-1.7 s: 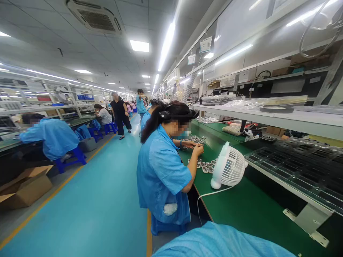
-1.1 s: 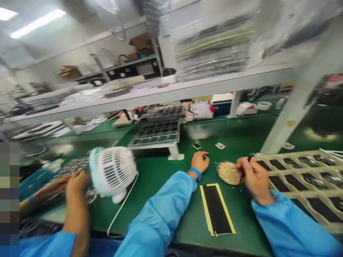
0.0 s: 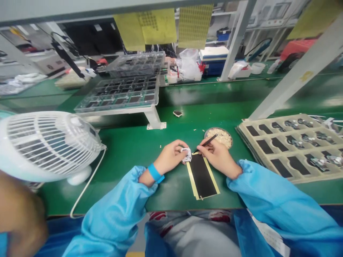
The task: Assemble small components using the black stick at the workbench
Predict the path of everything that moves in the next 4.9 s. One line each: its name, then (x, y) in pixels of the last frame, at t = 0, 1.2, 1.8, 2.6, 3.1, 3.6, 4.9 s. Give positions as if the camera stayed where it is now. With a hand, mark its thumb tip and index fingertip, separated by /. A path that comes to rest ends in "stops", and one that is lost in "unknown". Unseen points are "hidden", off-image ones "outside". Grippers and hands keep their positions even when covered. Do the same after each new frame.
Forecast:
black stick tool: (207, 142) (209, 149) (213, 153) (212, 154) (213, 153) (213, 151) (306, 131)
small white plastic housing: (186, 155) (186, 154) (189, 148) (189, 148) (188, 148) (187, 147) (195, 158)
left hand: (191, 151)/(188, 149) (189, 152)/(188, 150) (190, 145)/(189, 143) (191, 147)/(190, 142) (190, 144)/(189, 141) (188, 144)/(188, 140) (199, 154)/(195, 153)
right hand: (199, 147)/(201, 145) (197, 150)/(197, 150) (200, 151)/(200, 149) (200, 152)/(201, 151) (201, 151)/(202, 151) (200, 151)/(204, 150) (299, 142)/(301, 139)

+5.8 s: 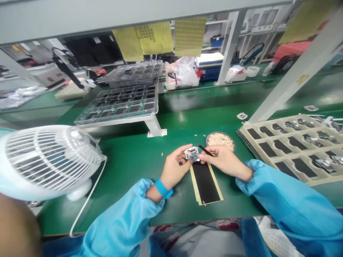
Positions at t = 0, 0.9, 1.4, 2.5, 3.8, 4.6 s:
black stick tool: (206, 151) (205, 149) (207, 149) (206, 150) (214, 142) (221, 141)
small white plastic housing: (191, 153) (194, 155) (194, 155) (195, 156) (193, 141) (174, 118)
small white plastic housing: (242, 116) (242, 116) (242, 116) (242, 116) (242, 116) (226, 115)
small screen module with circuit board: (194, 156) (194, 156) (194, 155) (195, 157) (193, 141) (174, 118)
left hand: (194, 161)/(192, 146) (196, 160)/(195, 147) (198, 161)/(195, 148) (200, 160)/(198, 154) (195, 142)/(194, 134) (220, 121)/(217, 118)
right hand: (199, 156)/(202, 160) (197, 153)/(202, 159) (199, 154)/(200, 150) (196, 155)/(200, 157) (211, 145)/(212, 145) (217, 139)/(217, 149)

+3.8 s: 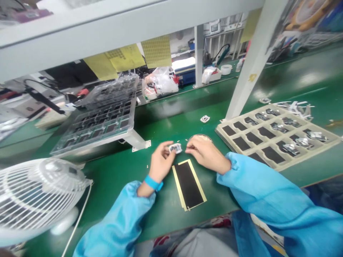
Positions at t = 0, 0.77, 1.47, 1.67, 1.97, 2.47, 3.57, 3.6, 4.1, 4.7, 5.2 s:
black stick tool: (191, 147) (194, 146) (186, 151) (186, 150) (186, 152) (187, 156) (185, 159) (185, 159) (187, 157) (286, 114) (282, 123)
small white plastic housing: (175, 148) (156, 128) stops
small white plastic housing: (205, 119) (195, 121) (168, 174) (168, 175) (168, 174) (168, 174) (169, 173) (169, 173) (169, 174) (168, 165) (171, 173)
small screen module with circuit board: (175, 148) (156, 128) stops
left hand: (174, 150)/(173, 142) (198, 124)/(196, 121) (174, 170)/(176, 166) (173, 171)/(177, 166) (173, 171)/(177, 167) (172, 171)/(177, 166) (171, 172)/(177, 165) (171, 172)/(177, 165) (171, 174)/(177, 166) (170, 162)/(169, 153) (176, 169)/(175, 162)
right hand: (188, 150)/(189, 151) (188, 145)/(192, 154) (176, 158)/(182, 156) (177, 156)/(182, 156) (177, 157)/(183, 155) (177, 161)/(180, 160) (176, 166)/(179, 164) (176, 167)/(178, 164) (177, 167)/(182, 165) (275, 121)/(281, 122) (282, 129)/(281, 125)

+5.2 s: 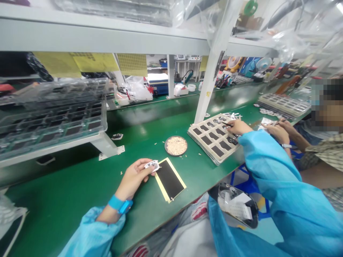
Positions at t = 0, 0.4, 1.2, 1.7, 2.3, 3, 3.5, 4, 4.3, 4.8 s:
black stick tool: (227, 125) (205, 121) (160, 150) (160, 150) (161, 151) (158, 153) (156, 150) (159, 151) (159, 156) (159, 160)
small white plastic housing: (153, 166) (154, 170) (148, 158) (149, 158) (150, 159) (152, 161) (153, 160) (152, 162) (152, 161) (150, 164)
small screen module with circuit board: (228, 129) (205, 125) (152, 161) (151, 159) (151, 160) (152, 162) hidden hidden hidden hidden
left hand: (156, 166)/(154, 162) (156, 164)/(157, 164) (146, 165)/(147, 152) (152, 164)/(148, 152) (153, 164)/(149, 154) (155, 163)/(152, 155) unknown
right hand: (228, 129)/(227, 127) (201, 126)/(200, 126) (153, 159)/(157, 162) (153, 157)/(159, 161) (152, 159)/(158, 155) (150, 162)/(157, 161) (149, 169)/(157, 161) (155, 158)/(158, 155) (157, 159)/(156, 157) (157, 162)/(153, 161)

